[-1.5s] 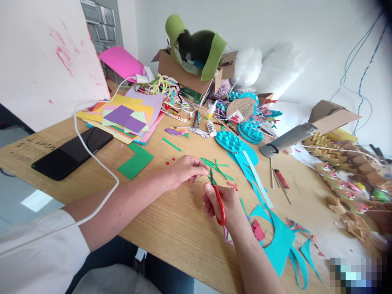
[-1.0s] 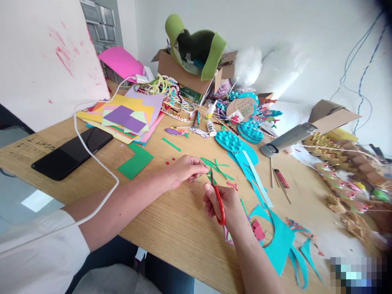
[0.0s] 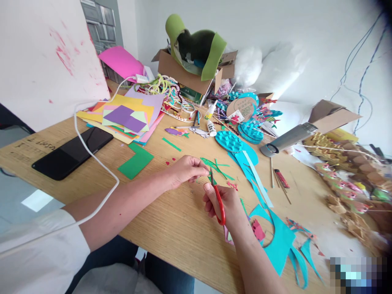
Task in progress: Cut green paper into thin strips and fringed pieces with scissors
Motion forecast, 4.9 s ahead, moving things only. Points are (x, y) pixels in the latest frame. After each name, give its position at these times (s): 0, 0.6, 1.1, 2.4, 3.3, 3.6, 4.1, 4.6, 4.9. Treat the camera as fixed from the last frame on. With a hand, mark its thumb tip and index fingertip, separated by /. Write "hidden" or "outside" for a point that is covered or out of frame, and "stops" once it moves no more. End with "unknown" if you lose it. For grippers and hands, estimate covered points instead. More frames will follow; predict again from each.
red-handled scissors: (217, 194) (217, 193) (223, 190) (230, 196) (239, 190) (232, 190) (231, 192) (219, 195) (219, 195)
small green paper piece: (209, 174) (208, 173) (193, 167) (209, 164) (217, 181) (212, 186) (211, 169) (208, 161) (210, 165)
left hand: (210, 173)/(208, 174) (208, 171)/(206, 172) (193, 168)/(191, 171) (212, 168)/(209, 166) (223, 194)/(216, 193) (218, 185)/(214, 185) (212, 172)/(208, 171) (209, 162)/(203, 163) (212, 168)/(207, 168)
right hand: (199, 184)/(207, 203) (200, 184)/(208, 202) (207, 179)/(211, 198) (213, 184)/(212, 200) (221, 178)/(221, 188) (215, 183)/(217, 195) (214, 180)/(216, 195) (201, 185)/(210, 202) (203, 185)/(209, 202)

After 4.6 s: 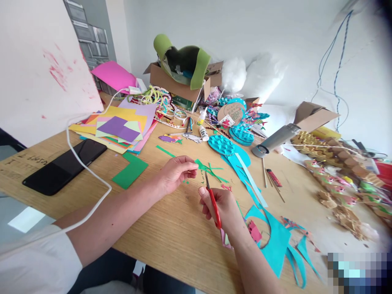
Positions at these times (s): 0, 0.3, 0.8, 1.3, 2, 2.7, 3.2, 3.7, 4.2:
small green paper piece: (199, 166) (202, 170) (203, 173) (203, 173) (204, 178) stops
left hand: (200, 167)/(195, 168) (203, 173)/(199, 173) (203, 177)/(201, 178) (204, 174)/(205, 171) (205, 180)/(203, 179) (205, 181)/(203, 180) (205, 181)/(203, 180) (205, 180)/(203, 180) (205, 183)/(203, 183)

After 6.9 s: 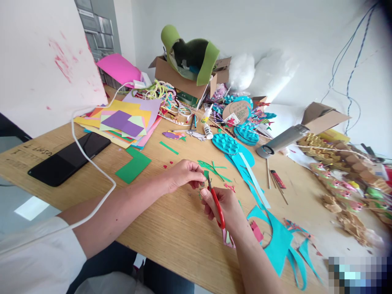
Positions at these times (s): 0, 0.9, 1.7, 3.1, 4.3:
left hand: (207, 180)/(204, 180) (209, 180)/(206, 180) (207, 180)/(205, 180) (208, 171)/(201, 183) (210, 178)/(204, 178)
right hand: (197, 189)/(206, 207) (197, 189)/(206, 207) (196, 191)/(204, 206) (207, 182)/(206, 201) (199, 188)/(204, 204)

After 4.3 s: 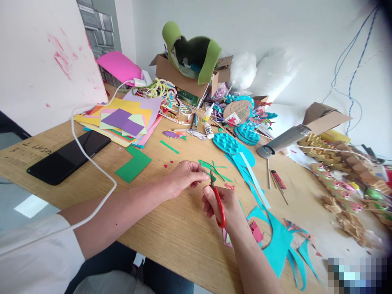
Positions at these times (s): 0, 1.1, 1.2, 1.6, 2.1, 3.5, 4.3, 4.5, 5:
small green paper piece: (210, 176) (211, 176) (210, 176) (210, 176) (210, 176) (209, 175) (208, 175) (206, 173) (203, 169)
left hand: (211, 177)/(205, 178) (210, 178)/(207, 177) (209, 178)/(207, 177) (208, 177)/(207, 177) (209, 177)/(207, 176) (208, 178)/(207, 177) (207, 177)/(205, 176) (206, 175)/(203, 176) (194, 158)/(191, 172)

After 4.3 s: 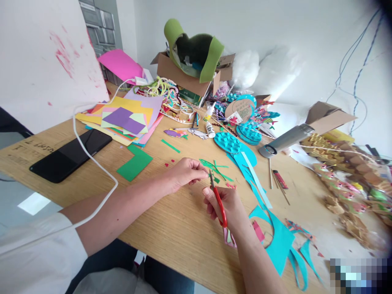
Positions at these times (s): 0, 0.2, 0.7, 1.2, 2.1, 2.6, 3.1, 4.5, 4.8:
red-handled scissors: (217, 197) (218, 196) (214, 197) (207, 201) (217, 196) stops
small green paper piece: (209, 174) (207, 172) (205, 168) (202, 165) (209, 171) (210, 172) stops
left hand: (209, 176)/(207, 176) (207, 174)/(205, 175) (195, 157)/(192, 171) (204, 163)/(201, 165) (212, 173)/(208, 172) (211, 173)/(209, 174) (212, 177)/(209, 177) stops

